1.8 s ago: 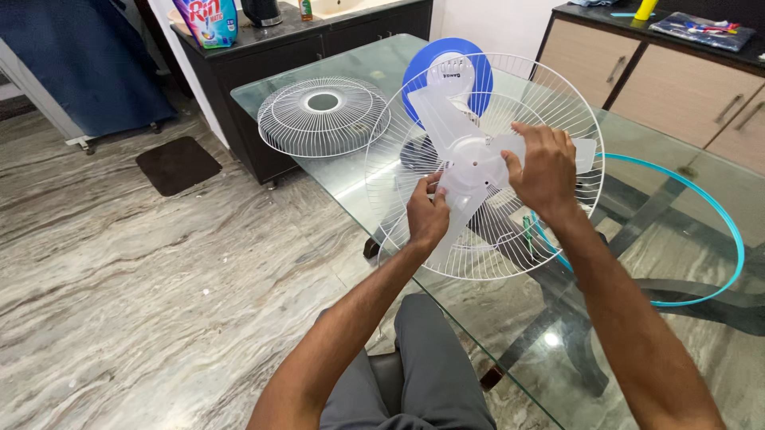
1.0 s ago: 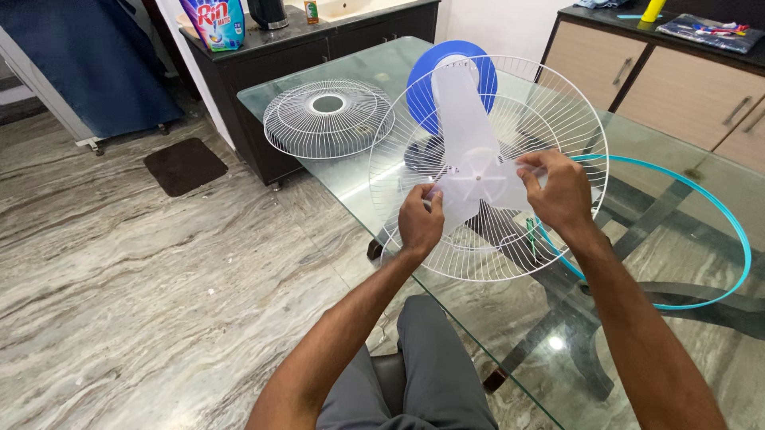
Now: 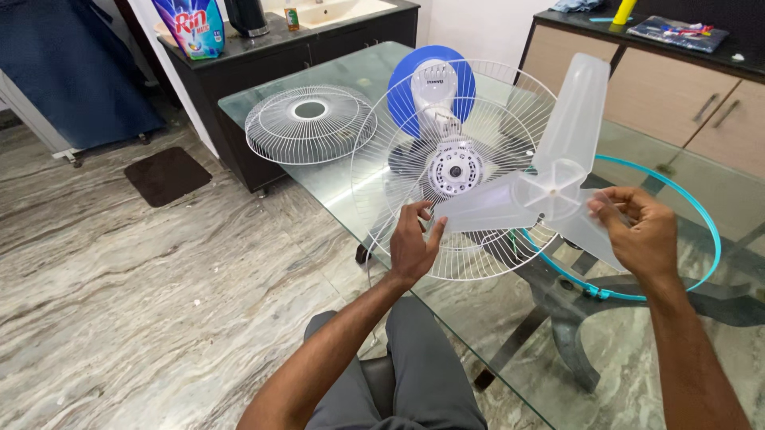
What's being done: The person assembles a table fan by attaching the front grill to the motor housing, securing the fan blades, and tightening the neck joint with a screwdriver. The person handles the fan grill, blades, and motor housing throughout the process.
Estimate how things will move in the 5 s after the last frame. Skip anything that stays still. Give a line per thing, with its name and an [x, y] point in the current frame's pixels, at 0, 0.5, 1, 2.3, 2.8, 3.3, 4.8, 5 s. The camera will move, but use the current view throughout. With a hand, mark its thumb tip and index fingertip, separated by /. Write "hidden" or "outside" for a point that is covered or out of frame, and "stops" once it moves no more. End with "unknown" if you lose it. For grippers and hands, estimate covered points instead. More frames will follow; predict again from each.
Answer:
translucent white three-blade fan propeller: [552, 192] [588, 184] [638, 166] [612, 222] [611, 215] [618, 222] [619, 214] [619, 214]
left hand: [445, 220]/[429, 205] [449, 226]/[435, 212] [501, 271]/[484, 229] [494, 297]/[488, 254] [493, 290]/[485, 250] [486, 287]/[479, 246] [478, 257]/[459, 216] [464, 233]/[445, 190]
right hand: [595, 202]/[598, 196] [615, 211]/[621, 203] [642, 207]/[643, 197] [615, 237]/[616, 229] [621, 233]/[625, 223] [611, 228]/[629, 218] [609, 195]/[614, 193] [539, 169]/[548, 161]

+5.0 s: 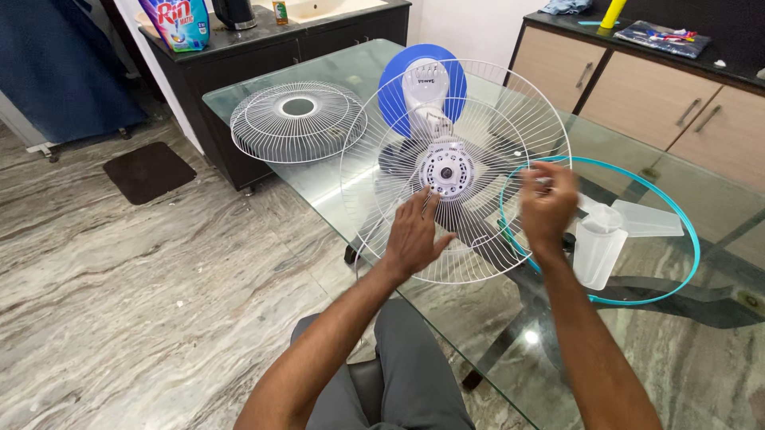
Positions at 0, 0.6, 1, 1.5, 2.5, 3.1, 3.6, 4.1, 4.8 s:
left hand: [453, 236]/[434, 193] [438, 198]/[433, 177] [444, 204]/[427, 178] [444, 200]/[426, 174] [444, 203]/[426, 176] [439, 198]/[437, 188] [439, 202]/[429, 174] [439, 199]/[427, 177] [444, 196]/[428, 181]
right hand: [527, 173]/[535, 166] [444, 196]/[457, 166] [449, 196]/[456, 169] [449, 195]/[455, 165] [448, 197]/[453, 168] [451, 191]/[451, 166] stops

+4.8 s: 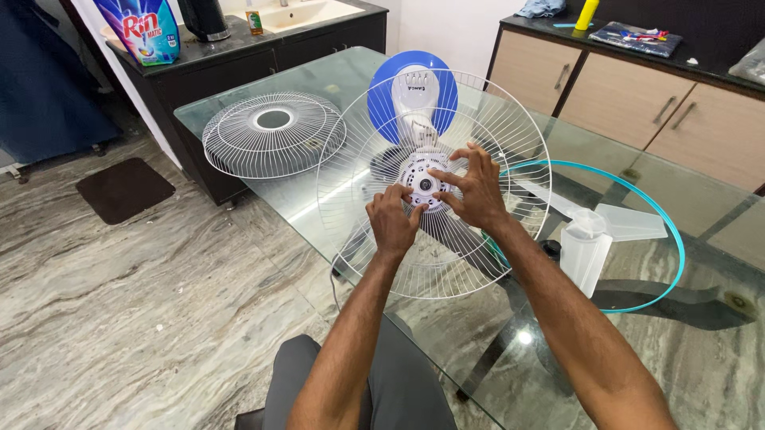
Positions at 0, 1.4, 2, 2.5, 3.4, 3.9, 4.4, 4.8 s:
left hand: [427, 208]/[411, 192] [406, 198]/[421, 170] [408, 190]/[420, 171] [406, 195]/[420, 169] [421, 202]/[417, 173] [433, 203]/[413, 180] [423, 202]/[412, 181] [414, 196]/[411, 179]
right hand: [434, 201]/[431, 178] [424, 199]/[435, 176] [411, 196]/[432, 175] [433, 191]/[433, 181] [437, 184]/[448, 180] [439, 179]/[449, 176] [430, 192]/[445, 172] [424, 201]/[438, 177]

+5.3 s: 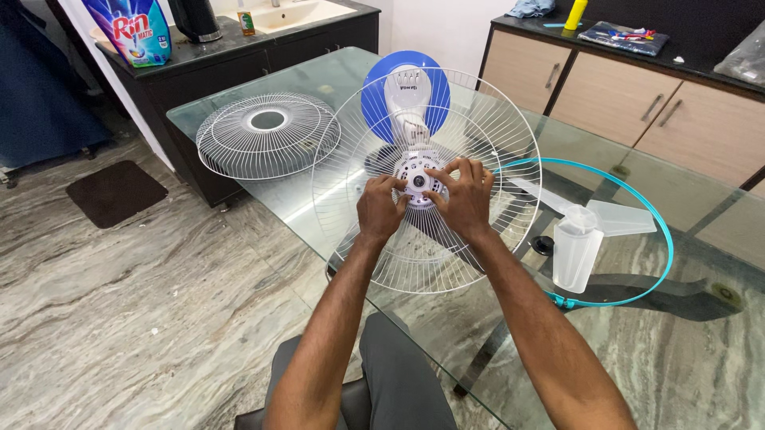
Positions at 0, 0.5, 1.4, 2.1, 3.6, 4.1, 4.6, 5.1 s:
left hand: [407, 199]/[404, 184] [404, 195]/[402, 190] [406, 195]/[417, 169] [412, 201]/[412, 169] [427, 199]/[406, 176] [432, 196]/[405, 178] [426, 207]/[409, 176] [425, 209]/[409, 181]
right hand: [424, 198]/[428, 174] [429, 187]/[422, 167] [431, 191]/[436, 181] [431, 187]/[442, 182] [436, 184]/[438, 179] [437, 189]/[437, 173] [422, 197]/[434, 167] [429, 199]/[432, 169]

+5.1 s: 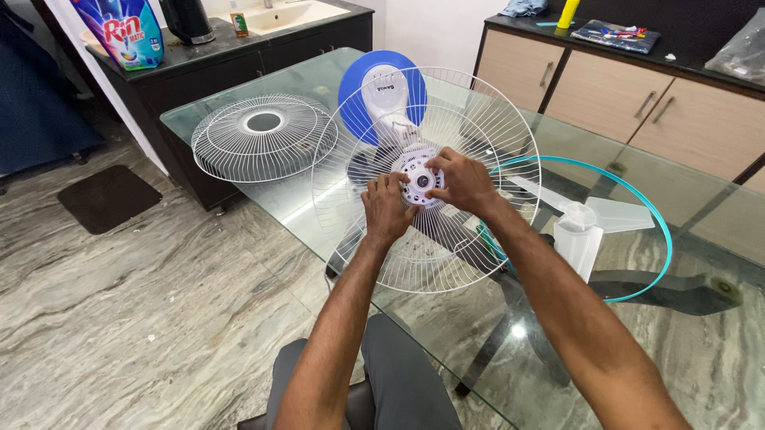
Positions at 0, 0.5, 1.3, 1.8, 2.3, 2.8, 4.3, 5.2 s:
left hand: [423, 209]/[406, 181] [424, 210]/[409, 186] [419, 210]/[402, 179] [409, 204]/[412, 171] [409, 206]/[410, 176] [409, 208]/[411, 183] [407, 196]/[415, 164] [412, 202]/[412, 163]

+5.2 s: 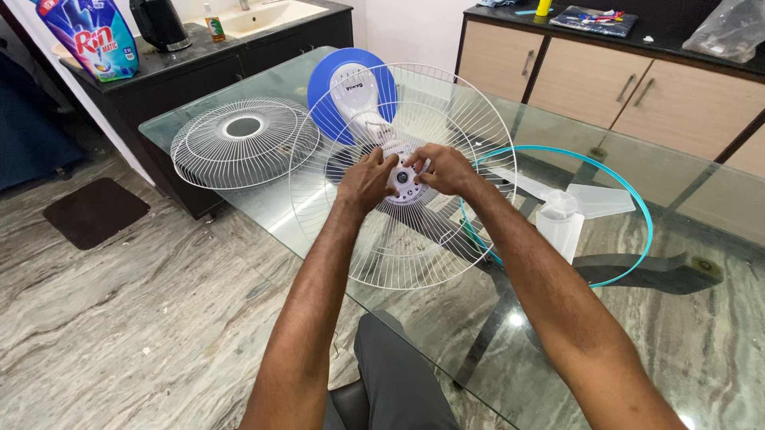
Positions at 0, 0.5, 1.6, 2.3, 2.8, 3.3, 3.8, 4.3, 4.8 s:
left hand: [396, 199]/[394, 160] [406, 193]/[390, 165] [376, 195]/[388, 181] [378, 196]/[398, 161] [395, 196]/[396, 162] [397, 196]/[394, 162] [403, 195]/[388, 170] [400, 193]/[387, 172] [395, 193]/[385, 177]
right hand: [417, 182]/[408, 167] [413, 197]/[414, 161] [417, 185]/[401, 163] [412, 193]/[407, 163] [417, 185]/[411, 165] [420, 182]/[413, 166] [420, 174]/[414, 163] [407, 198]/[418, 167] [414, 192]/[411, 164]

